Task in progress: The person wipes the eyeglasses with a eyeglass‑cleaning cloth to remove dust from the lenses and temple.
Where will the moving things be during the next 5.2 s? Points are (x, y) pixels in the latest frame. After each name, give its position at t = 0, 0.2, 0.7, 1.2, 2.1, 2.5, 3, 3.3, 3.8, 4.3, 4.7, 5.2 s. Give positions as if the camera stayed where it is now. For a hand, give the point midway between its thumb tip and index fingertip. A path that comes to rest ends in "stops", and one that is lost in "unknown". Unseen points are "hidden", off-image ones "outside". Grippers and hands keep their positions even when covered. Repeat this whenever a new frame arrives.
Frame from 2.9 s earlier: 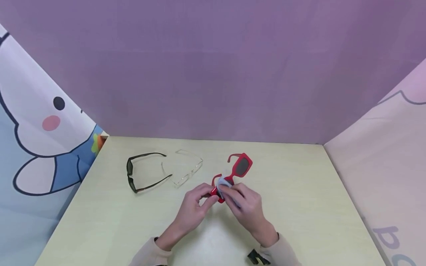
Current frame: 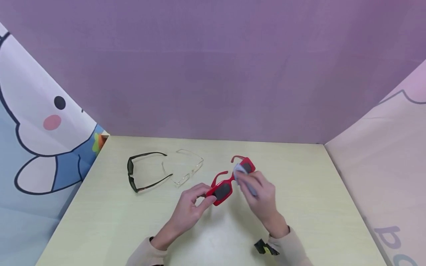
light blue cleaning cloth: (244, 177) (244, 176) (239, 179) (246, 176) (254, 169) (241, 181) (244, 181) (236, 182) (220, 183) (220, 181) (225, 180) (224, 179)
left hand: (217, 198) (217, 198) (216, 198) (217, 199) (217, 200) (217, 199) (213, 197) (206, 188) stops
right hand: (238, 177) (238, 176) (234, 179) (239, 177) (247, 170) (236, 181) (238, 181) (230, 182) (213, 182) (213, 182) (219, 181) (219, 180)

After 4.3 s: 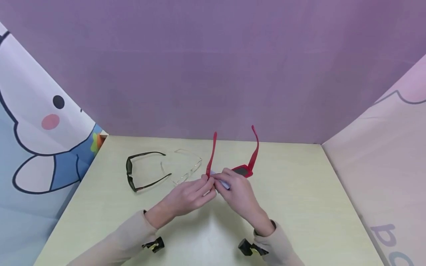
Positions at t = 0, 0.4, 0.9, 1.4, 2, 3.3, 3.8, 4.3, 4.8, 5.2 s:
red sunglasses: (228, 175) (228, 177) (226, 177) (226, 178) (226, 179) (226, 183) (226, 183) stops
light blue cleaning cloth: (219, 180) (224, 179) (223, 178) (223, 178) (222, 180) (240, 177) (241, 178) (241, 177) (244, 179) (240, 180)
right hand: (211, 181) (217, 180) (218, 179) (218, 179) (217, 181) (233, 175) (235, 179) stops

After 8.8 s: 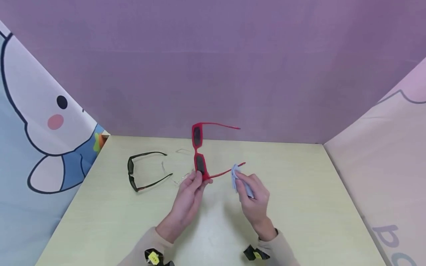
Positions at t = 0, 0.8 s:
light blue cleaning cloth: (240, 180) (230, 175)
right hand: (236, 179) (228, 172)

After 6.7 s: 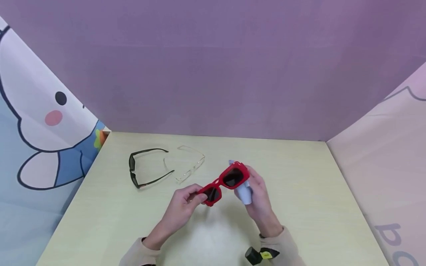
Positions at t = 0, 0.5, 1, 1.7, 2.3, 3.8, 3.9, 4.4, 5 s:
red sunglasses: (219, 183) (217, 178) (215, 175) (218, 175) (222, 179) (224, 180) (223, 178) (230, 170) (237, 167)
light blue cleaning cloth: (244, 191) (224, 201) (222, 202) (242, 175) hidden (262, 177) (261, 178) (246, 185) (251, 187)
left hand: (208, 196) (205, 192) (203, 191) (209, 196) (211, 202) (214, 202) (214, 200) (217, 188) (222, 178)
right hand: (236, 171) (218, 182) (215, 183) (235, 172) (245, 169) (249, 171) (248, 173) (247, 187) (253, 190)

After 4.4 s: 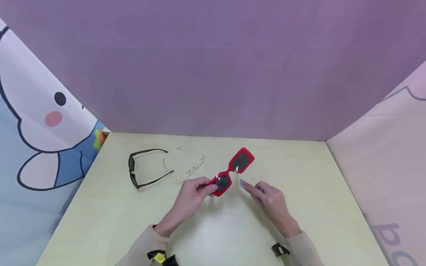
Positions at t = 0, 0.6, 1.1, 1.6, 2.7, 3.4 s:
red sunglasses: (229, 171) (236, 167) (235, 175) (235, 180) stops
light blue cleaning cloth: (245, 185) (250, 187) (254, 186) (265, 183) (268, 185) (268, 191)
left hand: (217, 188) (221, 179) (220, 179) (220, 181) (220, 183) (213, 187)
right hand: (246, 188) (252, 190) (255, 189) (263, 181) (266, 179) (267, 184)

